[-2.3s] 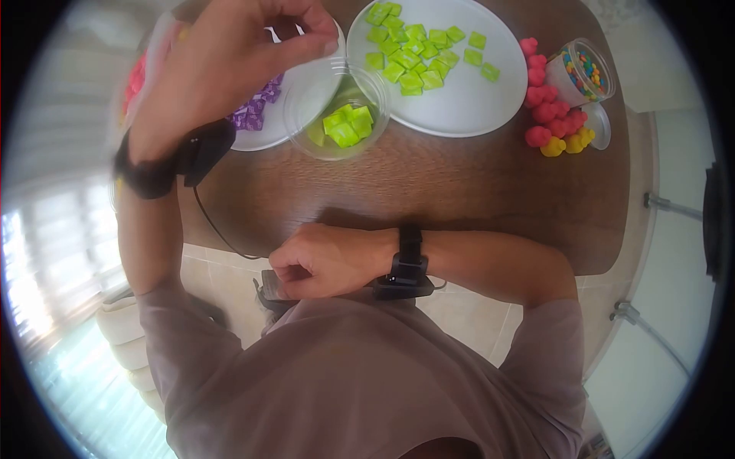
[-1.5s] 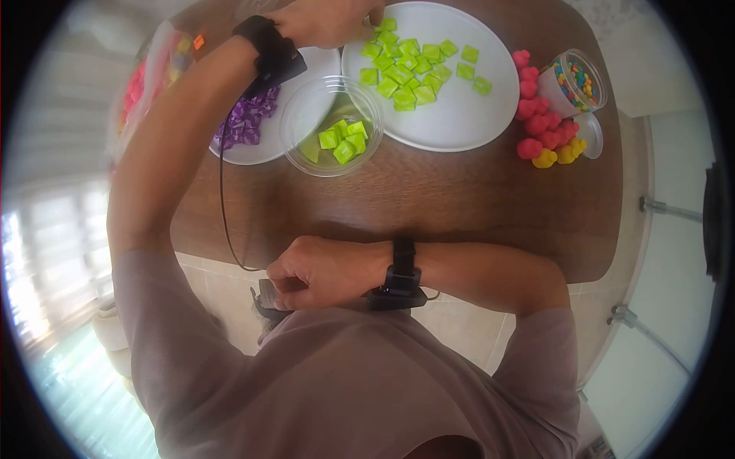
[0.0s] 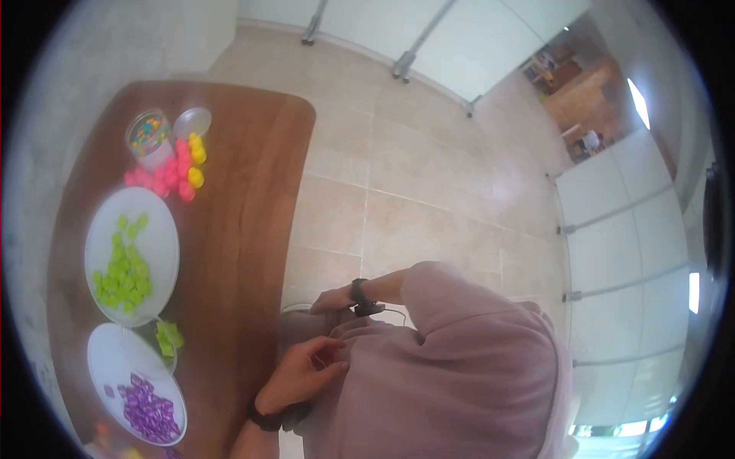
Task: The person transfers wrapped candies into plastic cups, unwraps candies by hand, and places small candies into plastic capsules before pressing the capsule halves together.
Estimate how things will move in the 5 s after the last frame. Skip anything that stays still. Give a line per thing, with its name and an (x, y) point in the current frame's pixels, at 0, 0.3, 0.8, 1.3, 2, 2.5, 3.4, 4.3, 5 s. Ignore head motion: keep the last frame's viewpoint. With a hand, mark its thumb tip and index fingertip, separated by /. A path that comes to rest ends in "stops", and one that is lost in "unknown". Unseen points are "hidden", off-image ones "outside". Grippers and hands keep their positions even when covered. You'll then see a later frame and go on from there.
smartphone: hidden hidden hidden (368, 326) (365, 286) (335, 292) (328, 299) (318, 308) (309, 315)
left hand: (347, 367)/(344, 348) (356, 369)/(351, 352) (357, 377)/(350, 357) (357, 378)/(349, 360) (349, 376)/(343, 363) (345, 377)/(339, 365) (342, 374)/(333, 331) (326, 356)/(294, 335) (314, 328)/(297, 328)
right hand: (310, 311)/(312, 316) (315, 321)/(317, 321) (357, 327)/(356, 327) (382, 325)/(382, 321) (363, 269)/(356, 295) (341, 265)/(315, 292) (336, 273)/(310, 297) (323, 282)/(299, 306) (312, 287)/(293, 315)

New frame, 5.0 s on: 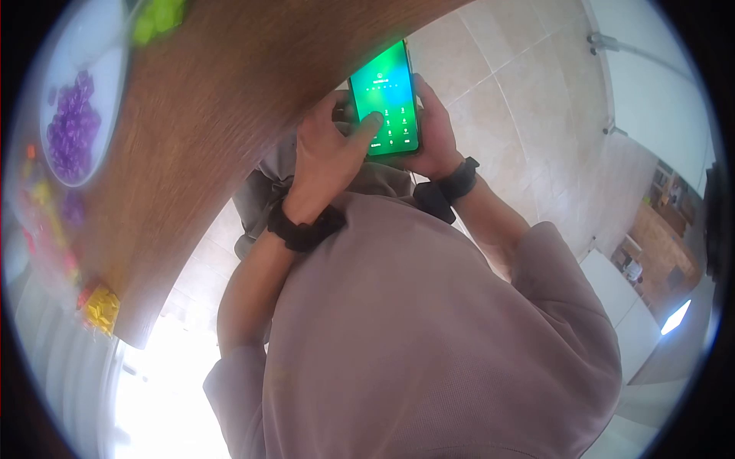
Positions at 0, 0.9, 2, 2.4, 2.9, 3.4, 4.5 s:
left hand: (378, 117)/(352, 102) (379, 109)/(351, 101) (367, 140)/(354, 100) (380, 144)/(352, 91) (364, 146)/(349, 100) (360, 146)/(354, 108) (387, 158)/(354, 106)

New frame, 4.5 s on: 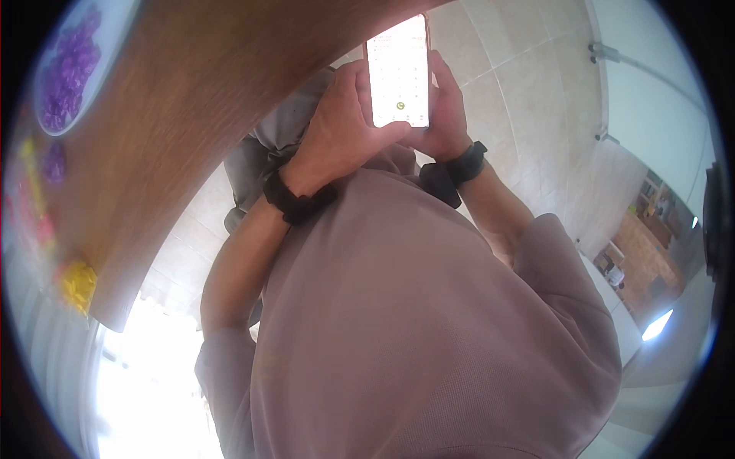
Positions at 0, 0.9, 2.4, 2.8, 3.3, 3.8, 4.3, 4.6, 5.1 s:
smartphone: (399, 71) (399, 73) (398, 75) (404, 79) (406, 81) (433, 129) hidden hidden hidden
left hand: (405, 124)/(372, 71) (403, 126)/(373, 72) (400, 125)/(370, 69) (403, 127)/(376, 75) (394, 130)/(376, 74) (400, 138)/(383, 131) (413, 124)/(409, 122) (417, 124)/(413, 121) (409, 146)/(411, 138)
right hand: (435, 52)/(380, 46) (434, 54)/(377, 50) (433, 56)/(374, 55) (440, 63)/(381, 65) (441, 64)/(379, 66) (433, 137)/(425, 137) (398, 150)/(390, 122) (416, 158)/(398, 130) (411, 135)/(416, 135)

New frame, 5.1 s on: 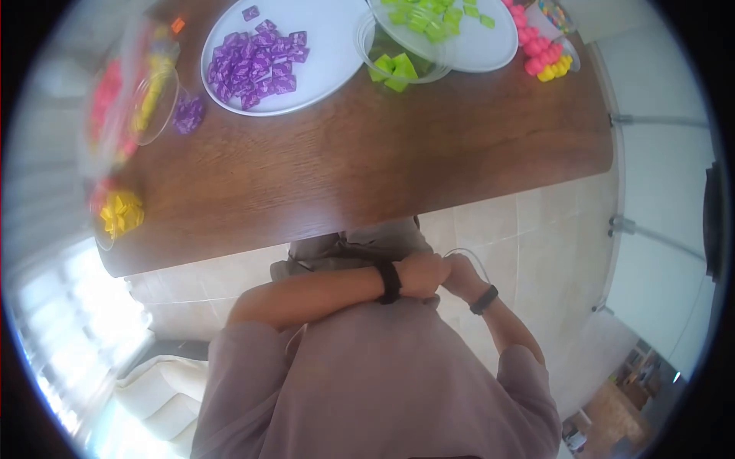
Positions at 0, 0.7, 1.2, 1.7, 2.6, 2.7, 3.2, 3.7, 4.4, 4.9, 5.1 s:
purple wrapped candy: hidden hidden hidden hidden (128, 47) (125, 78) hidden hidden hidden hidden hidden
purple wrapped candy: (250, 13) (250, 13) (250, 13) (250, 13) (250, 13) (250, 13) (250, 13) (226, 14) (185, 21) hidden hidden
left hand: (434, 278)/(437, 272) outside (248, 8)/(239, 6) (248, 27)/(259, 17) (131, 40)/(127, 37) (118, 58)/(117, 59) (200, 26)/(199, 18) (259, 14)/(254, 18) (168, 18)/outside (125, 54)/(118, 42) (183, 31)/(183, 12)
right hand: (436, 271)/(439, 272) outside outside outside (431, 6)/outside (431, 7)/outside (432, 2)/outside outside outside outside (434, 2)/outside

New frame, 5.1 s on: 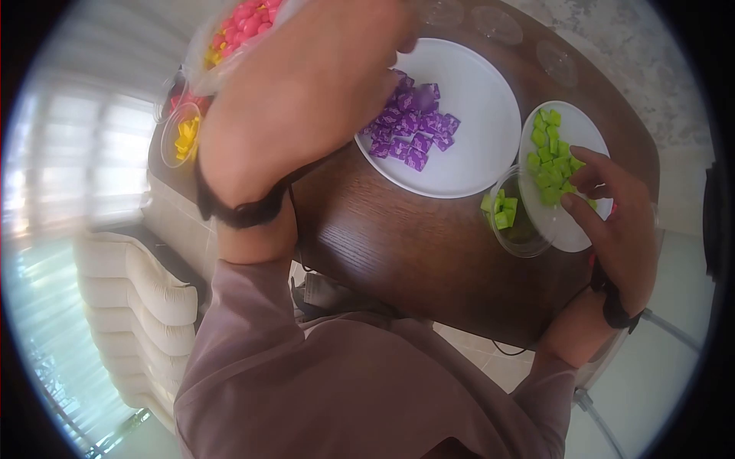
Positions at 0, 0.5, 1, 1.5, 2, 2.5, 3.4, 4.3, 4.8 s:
purple wrapped candy: hidden hidden hidden (481, 98) (477, 86) (477, 89) (471, 88) (483, 79) (475, 69)
green wrapped candy: hidden hidden hidden hidden hidden (557, 172) (558, 203) hidden hidden
left hand: (383, 67)/(393, 43) (433, 82)/(445, 75) (439, 86)/(442, 83) (476, 93)/(488, 86) (463, 77)/(481, 71) (465, 83)/(479, 77) (461, 84)/(475, 73) (470, 74)/(484, 67) (472, 62)/(480, 50)
right hand: (572, 199)/(576, 152) (580, 198)/(585, 154) (579, 199)/(585, 156) (580, 198)/(582, 154) (579, 177)/(573, 160) (563, 175)/(567, 166) (580, 204)/(588, 193) (582, 186)/(588, 163) (575, 186)/(579, 159)

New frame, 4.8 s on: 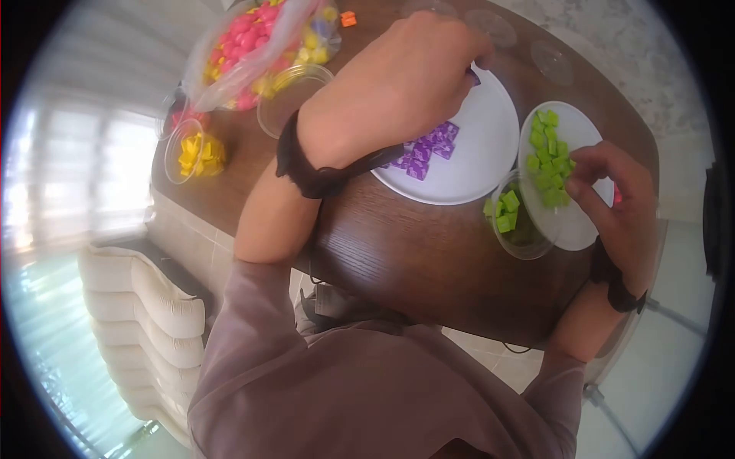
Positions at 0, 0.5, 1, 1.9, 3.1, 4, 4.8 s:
clear plastic cup of green candies: (521, 213) (521, 213) (521, 213) (521, 213) (521, 213) (527, 227) (526, 227)
purple wrapped candy: (473, 78) (291, 74) hidden hidden hidden hidden hidden
left hand: (470, 72)/(477, 59) (289, 49)/(279, 43) (420, 80)/(416, 74) (427, 104)/(432, 93) (443, 117)/(446, 102) (464, 121)/(470, 103) (445, 124)/(434, 123)
right hand: (574, 187)/(577, 160) (574, 184)/(576, 157) (592, 177)/(590, 152) (569, 169)/(566, 154) (582, 208)/(583, 172) (520, 273)/(515, 200) (513, 267)/(515, 187)

